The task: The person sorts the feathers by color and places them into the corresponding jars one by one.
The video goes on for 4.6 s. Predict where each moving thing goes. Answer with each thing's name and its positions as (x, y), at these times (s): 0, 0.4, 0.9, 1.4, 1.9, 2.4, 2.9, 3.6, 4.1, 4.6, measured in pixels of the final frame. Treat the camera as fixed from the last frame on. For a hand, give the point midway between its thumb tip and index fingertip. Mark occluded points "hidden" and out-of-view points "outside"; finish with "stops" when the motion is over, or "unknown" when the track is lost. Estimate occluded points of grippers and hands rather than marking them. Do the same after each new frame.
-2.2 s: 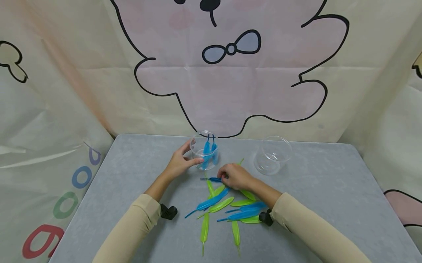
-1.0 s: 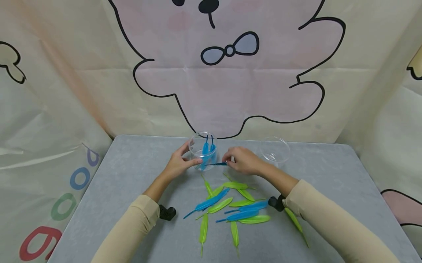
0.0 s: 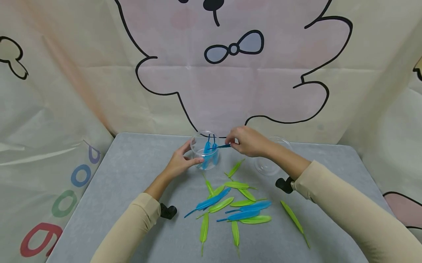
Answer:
small blue feather: (222, 147) (217, 140) (210, 141) (210, 147) (211, 151) stops
right hand: (231, 146) (226, 139) (218, 140) (215, 139) (222, 140) (226, 168) (221, 193) (219, 199) stops

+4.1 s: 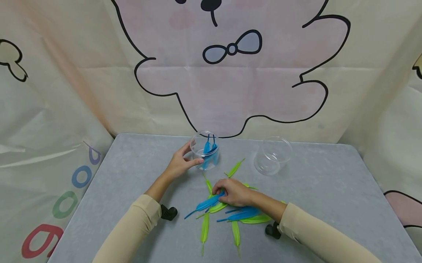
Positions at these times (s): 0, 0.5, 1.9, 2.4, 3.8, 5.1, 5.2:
blue feather: (206, 204) (205, 206) (211, 172) (212, 158) (214, 139) (213, 148) (213, 148)
right hand: (218, 199) (218, 200) (225, 167) (227, 152) (228, 131) (227, 142) (229, 146)

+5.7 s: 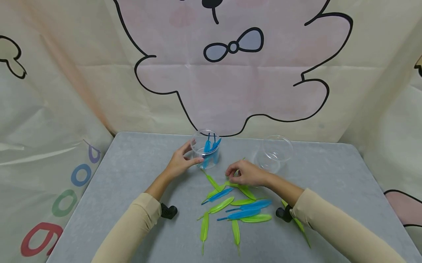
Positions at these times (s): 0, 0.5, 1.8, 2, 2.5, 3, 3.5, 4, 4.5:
blue feather: (219, 195) (219, 195) (218, 195) (218, 194) (218, 188) (219, 175) (223, 156) (223, 137) (217, 138)
right hand: (232, 179) (231, 191) (231, 191) (230, 190) (231, 183) (233, 171) (239, 152) (238, 133) (231, 134)

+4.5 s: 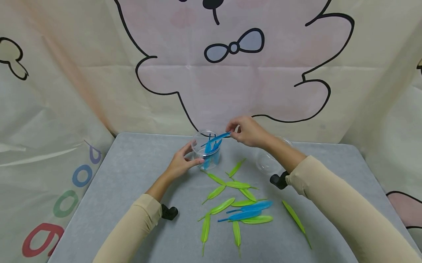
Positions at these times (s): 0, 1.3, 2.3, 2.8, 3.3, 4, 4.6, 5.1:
blue feather: (218, 139) (212, 151) stops
long blue feather: (243, 216) (243, 216) (243, 216) (243, 216) (240, 214) (239, 209) (236, 194) (234, 177)
right hand: (231, 134) (237, 150) (258, 203) (259, 209) (258, 211) (256, 202) (251, 188) (251, 171)

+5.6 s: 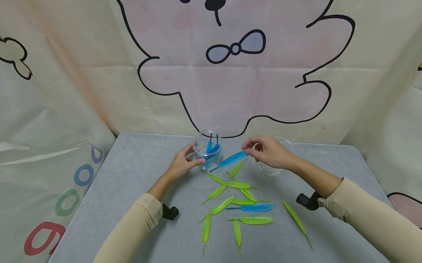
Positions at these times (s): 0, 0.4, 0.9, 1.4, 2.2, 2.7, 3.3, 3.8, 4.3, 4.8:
long blue feather: (231, 159) (226, 149) (223, 135) (216, 137) (214, 151) stops
right hand: (248, 153) (242, 141) (239, 126) (229, 129) (221, 139) (229, 148) (256, 183) (266, 199) (269, 204) (271, 206)

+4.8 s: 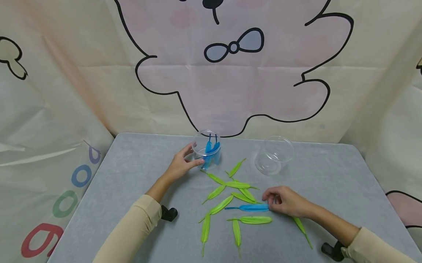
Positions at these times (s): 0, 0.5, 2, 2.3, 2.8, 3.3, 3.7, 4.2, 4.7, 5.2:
long blue feather: (251, 208) (251, 208) (243, 169) (240, 164) (234, 149) (230, 141) (227, 137) (218, 142) (215, 147) (214, 149)
right hand: (269, 206) (269, 203) (258, 166) (255, 158) (251, 144) (247, 134) (243, 130) (230, 134) (222, 137) (234, 133)

